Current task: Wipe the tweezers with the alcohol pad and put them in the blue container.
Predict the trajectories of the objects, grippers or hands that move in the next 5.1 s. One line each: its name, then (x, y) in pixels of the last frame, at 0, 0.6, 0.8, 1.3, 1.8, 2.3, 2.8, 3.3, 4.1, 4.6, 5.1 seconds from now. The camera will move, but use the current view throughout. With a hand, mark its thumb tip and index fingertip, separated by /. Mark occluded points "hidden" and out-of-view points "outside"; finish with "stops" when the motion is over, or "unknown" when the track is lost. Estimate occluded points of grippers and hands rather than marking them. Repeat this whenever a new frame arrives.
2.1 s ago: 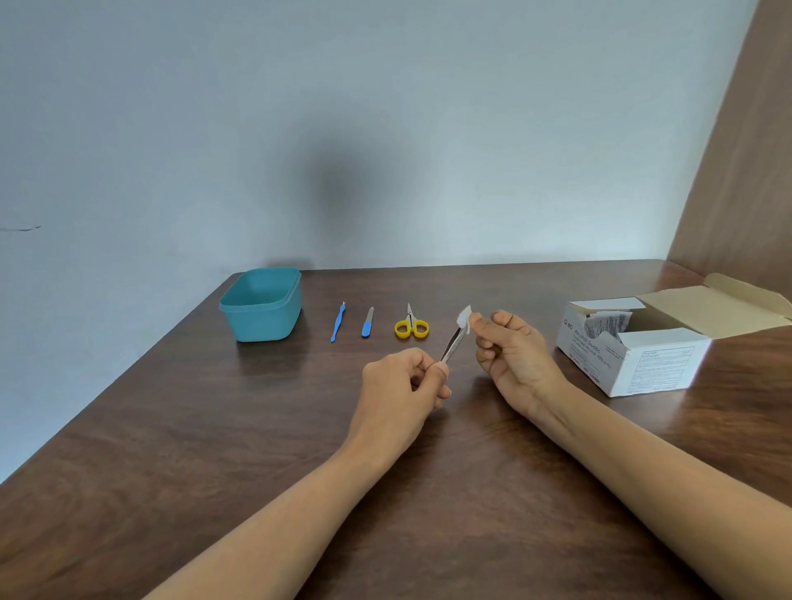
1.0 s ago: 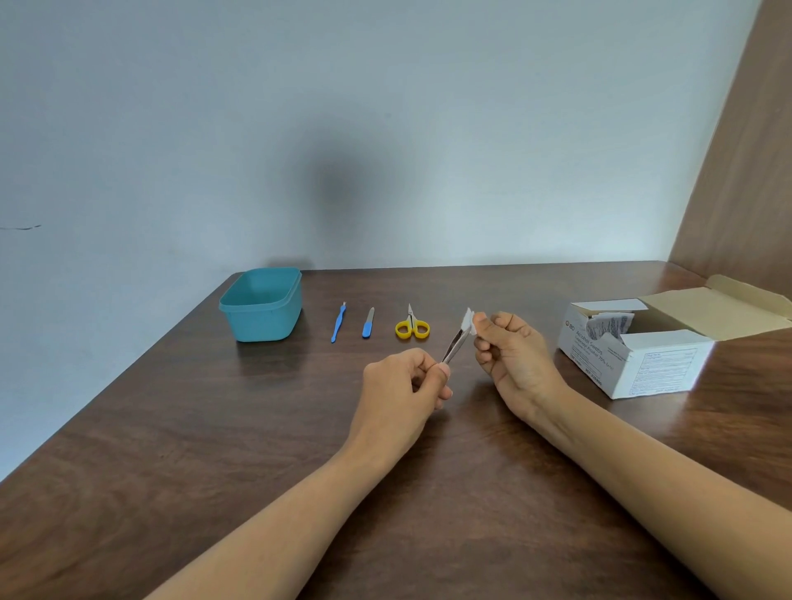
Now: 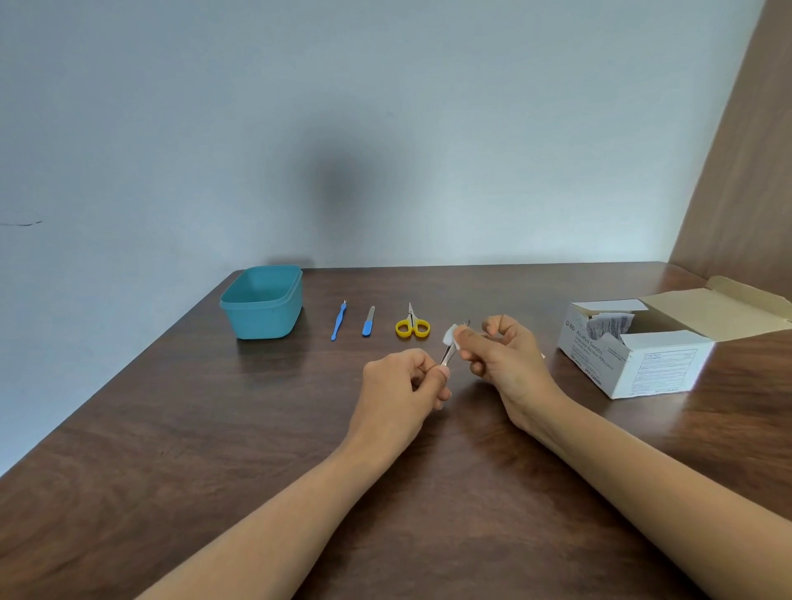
metal tweezers: (453, 346) (448, 341) (448, 338) (448, 341) (466, 357) (449, 316) (451, 317) (445, 314) stops
white alcohol pad: (452, 335) (441, 352) (436, 353) (439, 354) (475, 335) (465, 322) (454, 334) (448, 334) stops
left hand: (443, 360)/(445, 378) (441, 359)/(450, 371) (434, 359)/(445, 372) (439, 363)/(447, 377) (453, 372)/(458, 385) (433, 348)/(450, 358) (432, 348)/(451, 357) (429, 342)/(447, 354) (425, 339)/(438, 351) stops
right hand: (455, 327)/(489, 328) (438, 345)/(469, 345) (433, 349)/(466, 347) (438, 346)/(469, 347) (479, 322)/(510, 328) (469, 316)/(477, 318) (464, 334)/(461, 321) (454, 343)/(454, 326) (438, 345)/(448, 329) (442, 339)/(452, 329) (437, 344)/(448, 331)

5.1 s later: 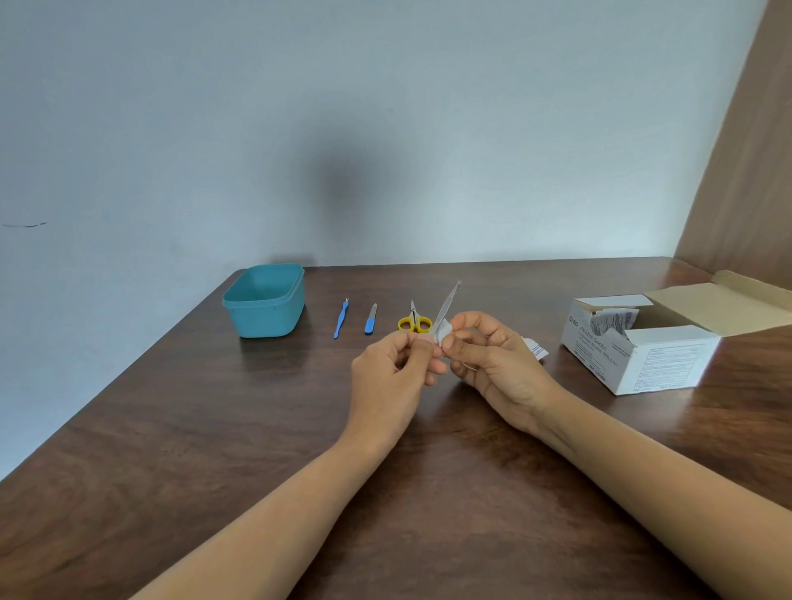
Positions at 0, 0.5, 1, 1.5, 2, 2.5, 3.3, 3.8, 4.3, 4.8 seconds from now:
metal tweezers: (443, 312) (452, 315) (446, 323) (431, 345) (420, 338) (420, 337) (418, 334) (419, 335) (430, 342) (417, 335)
white alcohol pad: (444, 332) (440, 331) (445, 334) (426, 368) (424, 373) (423, 373) (424, 369) (423, 372) (427, 358) (419, 366)
left hand: (424, 336)/(441, 351) (435, 340)/(441, 357) (418, 328)/(437, 336) (434, 325)/(447, 330) (424, 325)/(432, 325) (421, 324)/(428, 324) (418, 322)/(423, 322) (420, 321)/(428, 325) (426, 330)/(433, 333) (416, 325)/(419, 328)
right hand: (439, 341)/(450, 327) (440, 337)/(451, 325) (442, 329)/(476, 326) (422, 381)/(452, 345) (424, 385)/(455, 350) (424, 381)/(457, 346) (423, 373)/(459, 349) (421, 377)/(457, 350) (431, 358)/(468, 344) (416, 375)/(466, 353)

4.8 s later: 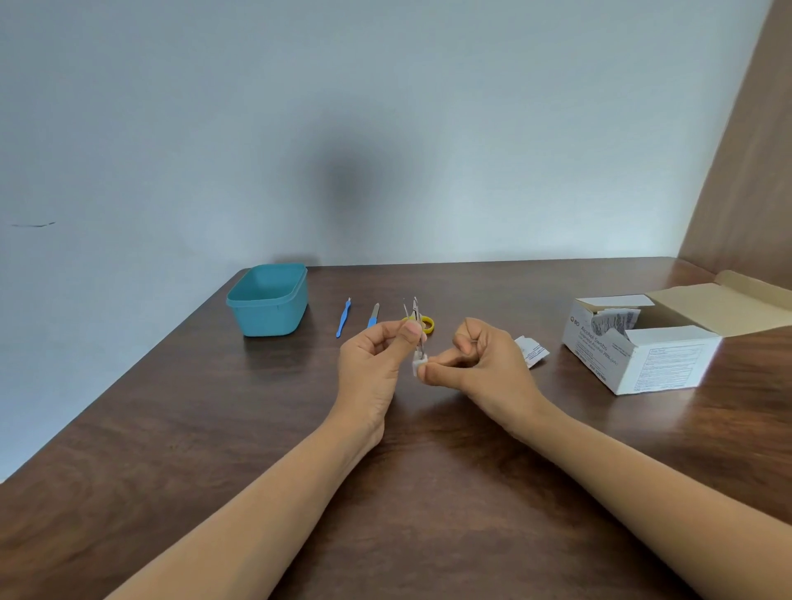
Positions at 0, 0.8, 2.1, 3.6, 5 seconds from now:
metal tweezers: (418, 334) (455, 316) (444, 306) (454, 344) (281, 295)
white alcohol pad: (420, 365) (447, 324) (454, 323) (491, 309) (367, 310)
left hand: (417, 324)/(421, 327) (450, 343)/(458, 354) (431, 334)/(423, 355) (440, 357)/(437, 368) (259, 286)/(254, 277)
right hand: (417, 374)/(466, 352) (451, 328)/(492, 327) (459, 326)/(500, 333) (492, 307)/(530, 319) (365, 314)/(396, 311)

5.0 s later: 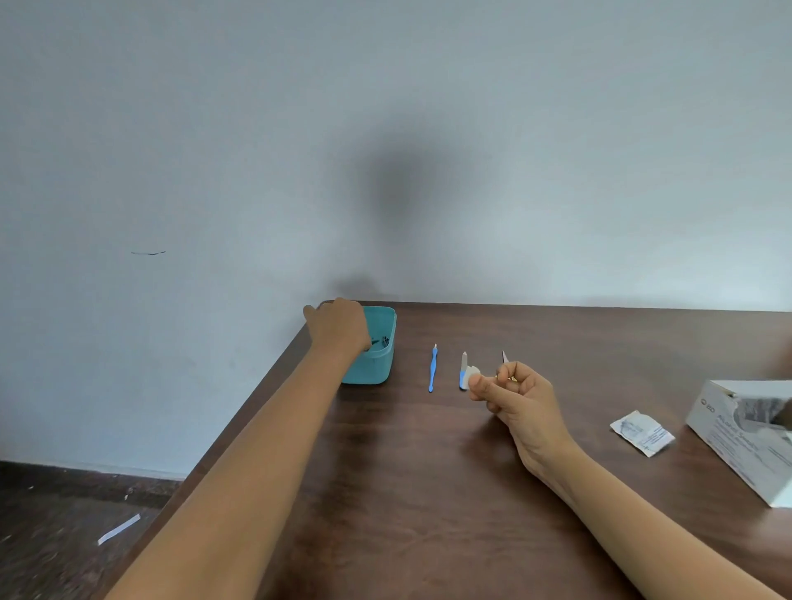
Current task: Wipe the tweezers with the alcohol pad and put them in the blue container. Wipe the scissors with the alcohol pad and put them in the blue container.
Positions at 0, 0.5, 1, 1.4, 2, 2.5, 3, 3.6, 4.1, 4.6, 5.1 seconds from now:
white alcohol pad: (471, 376) (474, 375) (571, 357) (574, 358) (569, 386) (539, 428) (555, 416) (565, 405) (545, 413) (568, 401) (564, 400)
yellow-handled scissors: (506, 361) (506, 361) (506, 361) (507, 369) (503, 394) (509, 395) (498, 386) (518, 365) (448, 366) (542, 384) (536, 379)
left hand: (353, 333)/(348, 323) (359, 338)/(354, 321) (479, 334)/(473, 337) (527, 391)/(520, 392) (486, 395)/(496, 406) (491, 419)/(510, 424) (437, 390)/(465, 396) (494, 400)/(524, 407) (480, 403)/(501, 420) (532, 416)/(551, 436) (522, 412)/(541, 427)
right hand: (469, 380)/(503, 380) (471, 378)/(503, 380) (568, 352)/(604, 377) (569, 356)/(605, 378) (564, 382)/(592, 401) (532, 432)/(562, 439) (551, 424)/(581, 424) (555, 416)/(594, 420) (537, 421)/(571, 426) (565, 408)/(585, 403) (566, 406)/(576, 398)

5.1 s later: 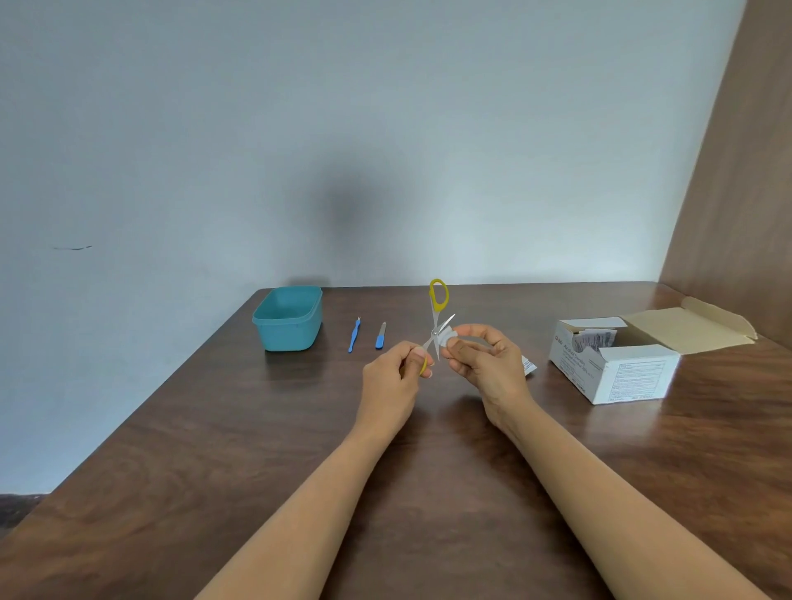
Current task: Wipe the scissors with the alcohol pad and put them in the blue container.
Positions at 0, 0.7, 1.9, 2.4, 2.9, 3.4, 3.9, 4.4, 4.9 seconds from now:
white alcohol pad: (447, 336) (447, 341) (445, 339) (444, 339) (441, 341) (449, 337) (450, 336) (458, 333) (469, 333)
yellow-handled scissors: (436, 332) (438, 333) (447, 338) (446, 336) (443, 334) (449, 337) (448, 340) (453, 342) (457, 345)
left hand: (414, 348)/(430, 360) (416, 351)/(432, 363) (431, 351)/(431, 371) (434, 354)/(431, 382) (432, 351)/(429, 379) (436, 357)/(435, 386) (438, 356)/(435, 385) (441, 356)/(438, 386) (447, 361)/(443, 391)
right hand: (449, 342)/(455, 333) (447, 342)/(450, 336) (443, 335)/(441, 343) (442, 338)/(440, 343) (440, 339)/(435, 347) (446, 335)/(445, 341) (450, 333)/(445, 344) (455, 331)/(451, 342) (464, 327)/(460, 341)

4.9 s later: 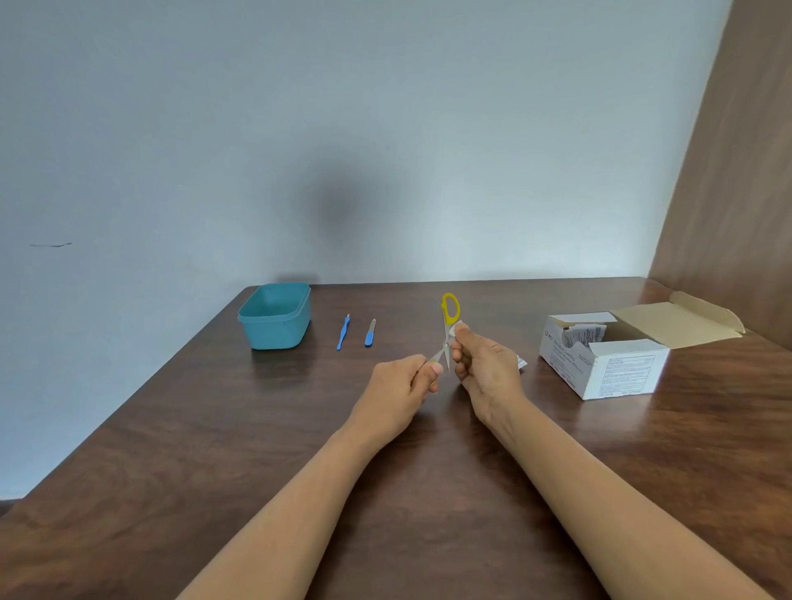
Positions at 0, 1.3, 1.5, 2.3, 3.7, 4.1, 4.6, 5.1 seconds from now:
white alcohol pad: (459, 329) (435, 336) (434, 334) (432, 337) (428, 344) (428, 347) (406, 369) (431, 329)
yellow-handled scissors: (447, 341) (430, 323) (433, 320) (437, 321) (436, 325) (434, 327) (413, 310) (431, 318)
left hand: (436, 358)/(432, 389) (411, 345)/(419, 369) (411, 342)/(419, 366) (413, 343)/(416, 367) (412, 345)/(412, 371) (407, 341)/(401, 370) (390, 331)/(389, 362) (406, 339)/(404, 368)
right hand: (454, 324)/(450, 338) (434, 335)/(430, 339) (435, 333)/(431, 337) (434, 334)/(429, 337) (430, 339)/(425, 352) (427, 343)/(423, 352) (410, 365)/(404, 369) (434, 331)/(431, 331)

